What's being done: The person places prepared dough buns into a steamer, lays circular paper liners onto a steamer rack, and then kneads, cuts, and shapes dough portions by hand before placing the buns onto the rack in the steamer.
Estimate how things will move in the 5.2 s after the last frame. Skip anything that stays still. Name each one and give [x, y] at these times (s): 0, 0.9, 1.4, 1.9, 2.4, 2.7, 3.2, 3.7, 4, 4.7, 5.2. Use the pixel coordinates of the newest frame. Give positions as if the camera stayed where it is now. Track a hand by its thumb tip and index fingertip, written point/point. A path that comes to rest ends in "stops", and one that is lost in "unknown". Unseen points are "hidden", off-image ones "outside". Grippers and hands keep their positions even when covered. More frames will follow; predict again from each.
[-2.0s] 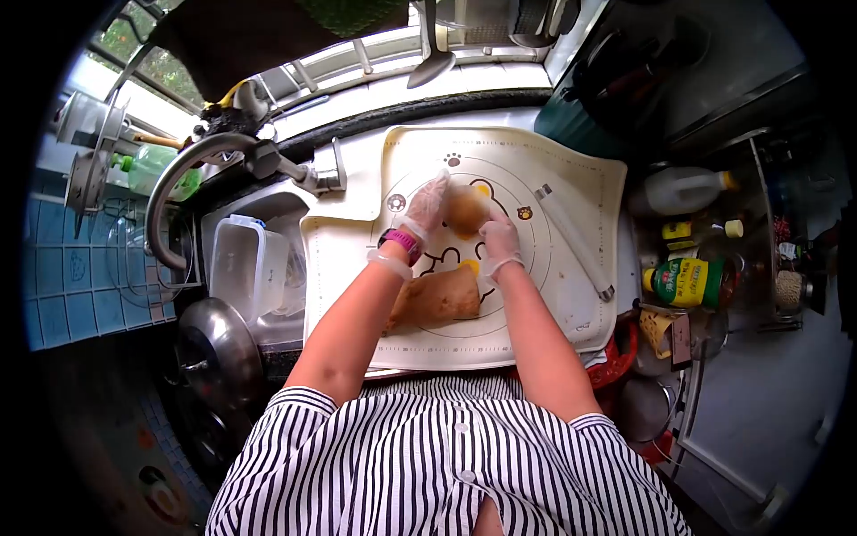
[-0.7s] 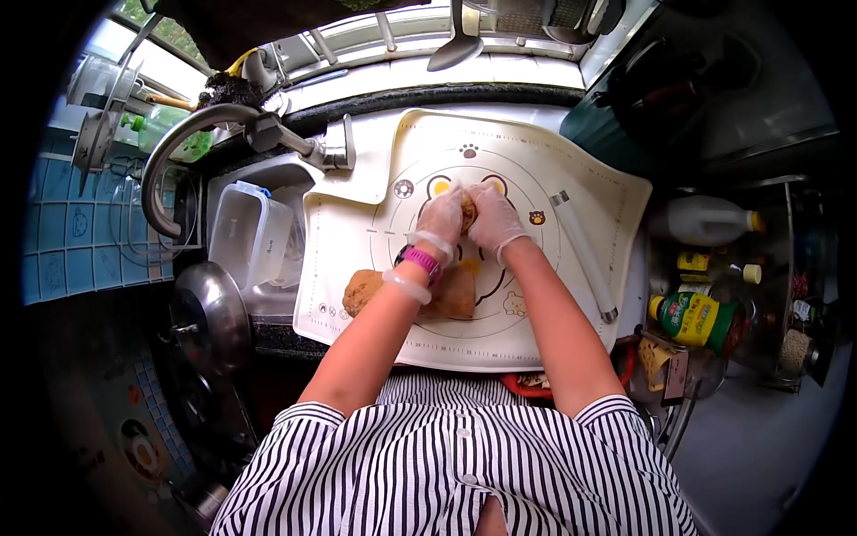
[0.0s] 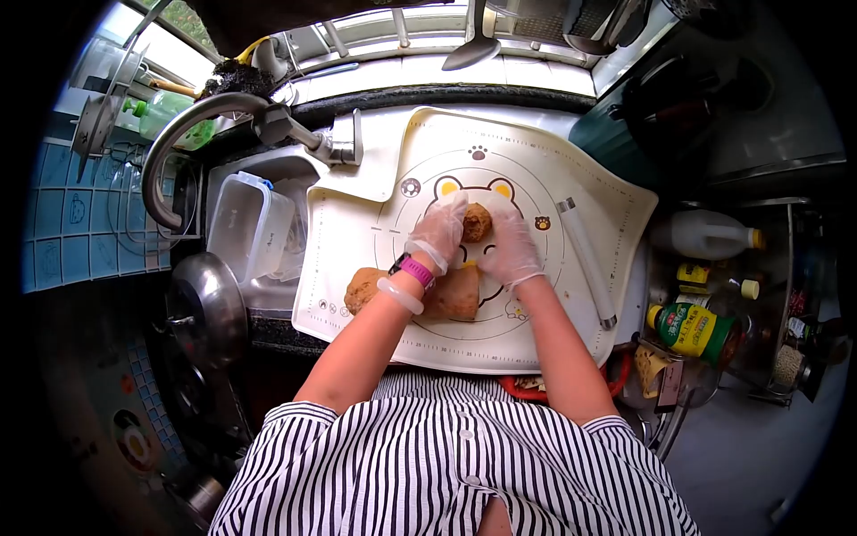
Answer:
round brown dough bun: [475, 222] [467, 225] [474, 276] [215, 513] [190, 522] [191, 514] stops
left hand: [464, 208]/[461, 206] [411, 217]/[431, 221] [321, 386]/[344, 368] [269, 488]/[278, 471] outside/[294, 523] outside/[301, 526] [290, 533]/[290, 519] [289, 532]/[290, 518] [293, 532]/[292, 519] [280, 534]/[282, 519] [278, 534]/[278, 522]
right hand: [487, 246]/[489, 203] [464, 249]/[463, 210] [465, 298]/[451, 269] [227, 523]/[212, 510] [198, 521]/[193, 518] [196, 512]/[193, 510] [198, 514]/[193, 506] [196, 532]/[186, 514] [186, 522]/[180, 502] [195, 513]/[188, 507] [195, 513]/[188, 508]

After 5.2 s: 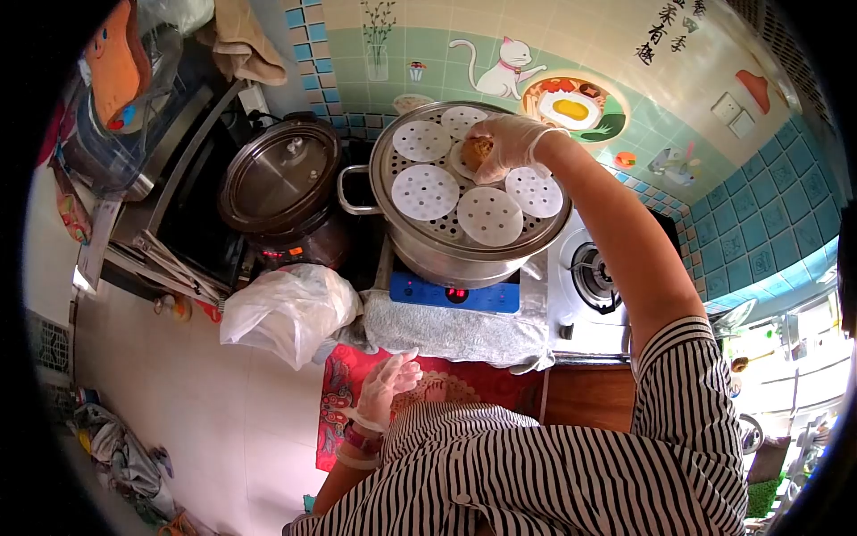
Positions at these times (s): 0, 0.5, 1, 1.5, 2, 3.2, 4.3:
brown dough log: [648, 504] [648, 504] [648, 504] [648, 504] [648, 504] [648, 513] [674, 512]
left hand: [394, 356]/[409, 354] [399, 355]/[416, 352] [399, 352]/[416, 351] [409, 353]/[425, 352] [538, 379]/[536, 379] [634, 510]/[658, 506] [680, 504]/[676, 497]
right hand: [487, 178]/[473, 143] [485, 162]/[470, 138] [479, 136]/[465, 111] [503, 99]/[500, 87] [584, 449]/[581, 442] [628, 528]/[653, 524] [678, 529]/[665, 524]

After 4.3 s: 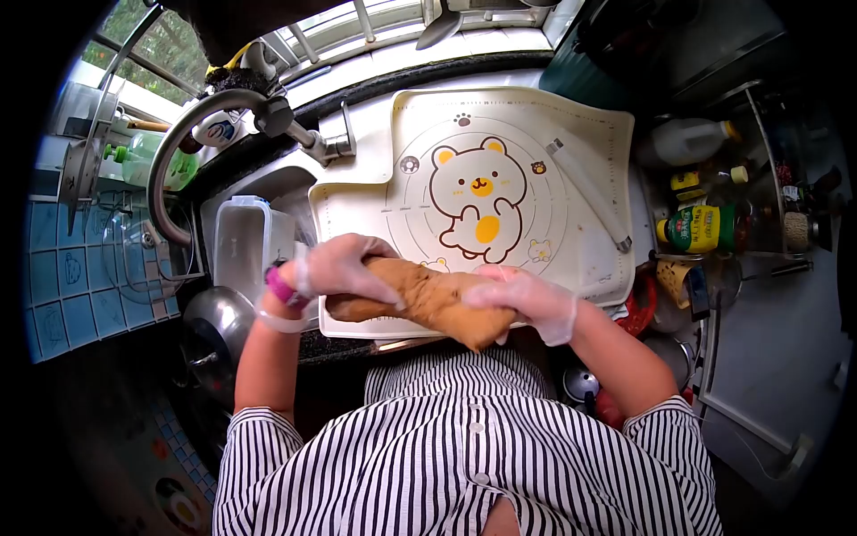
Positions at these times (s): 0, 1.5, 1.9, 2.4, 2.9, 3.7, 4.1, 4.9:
brown dough log: [426, 297] [496, 204] [498, 225] [496, 225] [485, 222] [471, 226] stops
white plastic dough scraper: [595, 266] [595, 266] [595, 253] [587, 241] [529, 213] [568, 218] [607, 263] hidden
larger brown dough portion: hidden hidden hidden hidden hidden [530, 206] [537, 208] [606, 292]
left hand: [399, 302]/[397, 264] [482, 203]/[469, 163] [510, 250]/[514, 191] [511, 249]/[506, 184] [506, 241]/[508, 187] [502, 253]/[489, 194] [527, 226]/[531, 193] [615, 295]/[617, 287]
right hand: [470, 298]/[463, 293] [512, 207]/[520, 177] [588, 275]/[624, 251] [584, 254]/[587, 245] [537, 224]/[537, 235] [565, 229]/[566, 230] [606, 259]/[620, 254] [604, 274]/[589, 246]

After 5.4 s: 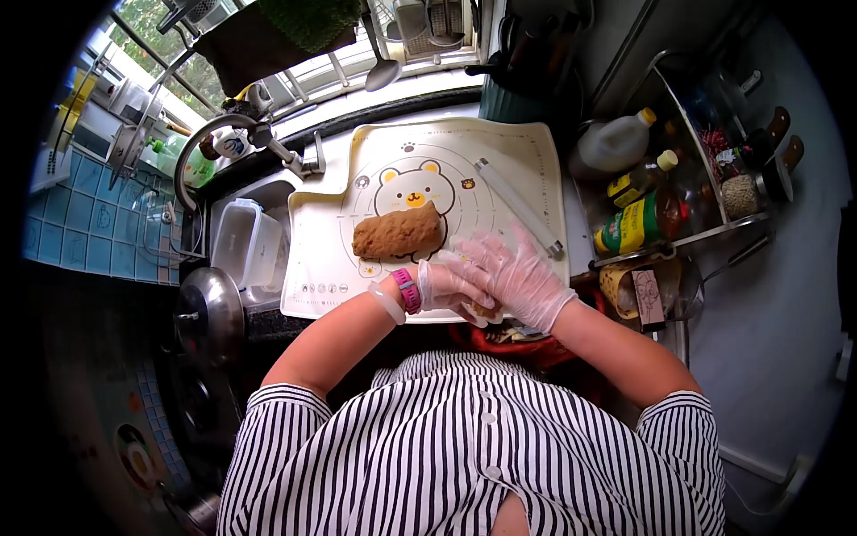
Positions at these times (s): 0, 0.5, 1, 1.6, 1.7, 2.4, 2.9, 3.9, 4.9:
larger brown dough portion: [483, 306] [481, 310] [487, 297] [475, 311] [476, 307] [498, 317] [534, 225] [486, 255] [477, 260]
small brown dough piece: hidden hidden hidden hidden hidden hidden [465, 252] [440, 280] [428, 281]
left hand: [492, 303]/[501, 298] [491, 314]/[494, 307] [485, 313]/[503, 303] [486, 311]/[494, 309] [489, 311]/[491, 307] [480, 280]/[483, 272] [483, 260]/[466, 235] [445, 294]/[429, 266] [474, 273]/[471, 249]
right hand: [477, 288]/[460, 259] [494, 299]/[490, 280] [510, 336]/[472, 251] [479, 281]/[473, 266] [485, 274]/[488, 270] [479, 315]/[473, 332] [507, 252]/[494, 213] [493, 269]/[483, 235] [492, 257]/[482, 236]

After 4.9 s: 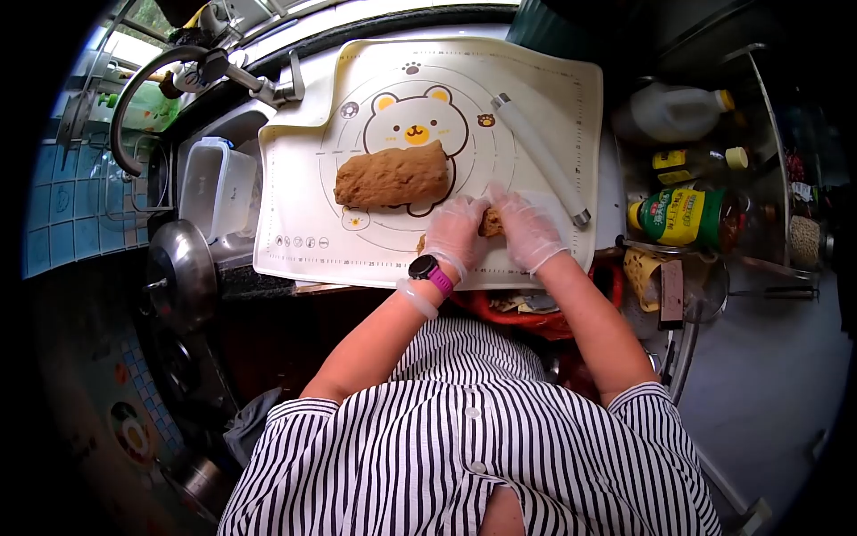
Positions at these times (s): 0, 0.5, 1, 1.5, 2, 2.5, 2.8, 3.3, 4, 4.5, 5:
white plastic dough scraper: [546, 217] [546, 217] [544, 220] [540, 239] [529, 246] [531, 241] [529, 230] [550, 238] [552, 219] [556, 231] [556, 231]
larger brown dough portion: [491, 221] [506, 225] [487, 230] [490, 230] [486, 228] [497, 232] [501, 227] [506, 225] [494, 231] [457, 283] [320, 377]
left hand: [486, 237]/[485, 206] [503, 239]/[506, 212] [482, 235]/[474, 191] [489, 246]/[491, 211] [476, 236]/[468, 223] [496, 236]/[483, 224] [508, 242]/[494, 214] [508, 236]/[524, 205] [502, 266]/[506, 214] [460, 324]/[462, 236] [326, 398]/[293, 370]
right hand: [509, 219]/[499, 190] [526, 237]/[517, 189] [533, 244]/[567, 199] [528, 240]/[533, 228] [519, 245]/[520, 234] [524, 240]/[526, 226] [532, 231]/[534, 225] [568, 230]/[548, 210] [556, 231]/[566, 203] [460, 311]/[449, 236] [343, 402]/[302, 351]

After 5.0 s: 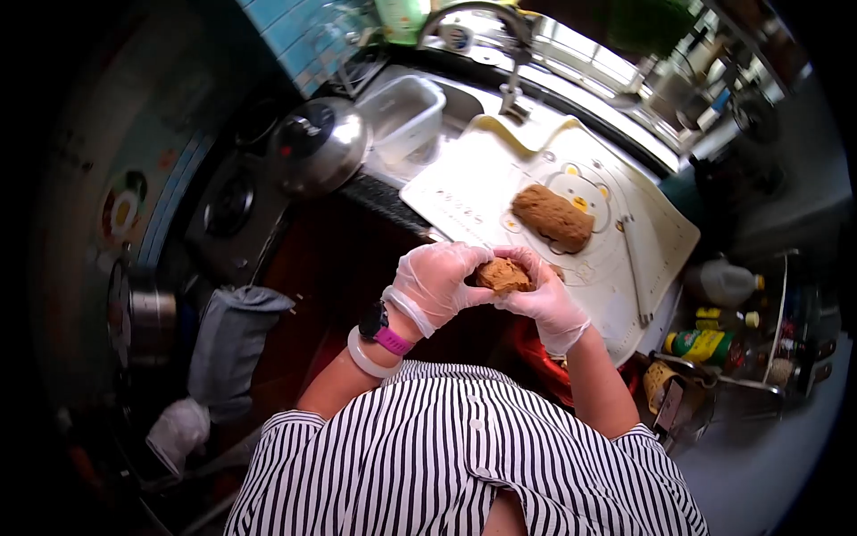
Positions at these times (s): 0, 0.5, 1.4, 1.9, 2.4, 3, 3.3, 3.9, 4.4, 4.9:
larger brown dough portion: [502, 276] [238, 335] [171, 367] [148, 357] [158, 346] [211, 387] [245, 367] [555, 288] [559, 279] [672, 249]
left hand: [488, 295]/[492, 256] [243, 351]/[199, 318] [157, 373]/[162, 349] [146, 364]/[143, 335] [145, 349]/[151, 317] [213, 368]/[222, 355] [236, 357]/[259, 343] [447, 246]/[467, 249] [518, 244]/[516, 250] [548, 270]/[553, 264]
right hand: [506, 304]/[494, 253] [231, 352]/[237, 325] [160, 379]/[126, 361] [153, 364]/[122, 347] [161, 360]/[139, 340] [207, 398]/[180, 367] [249, 390]/[240, 353] [537, 296]/[559, 272] [550, 287]/[562, 271] [665, 249]/[682, 242]

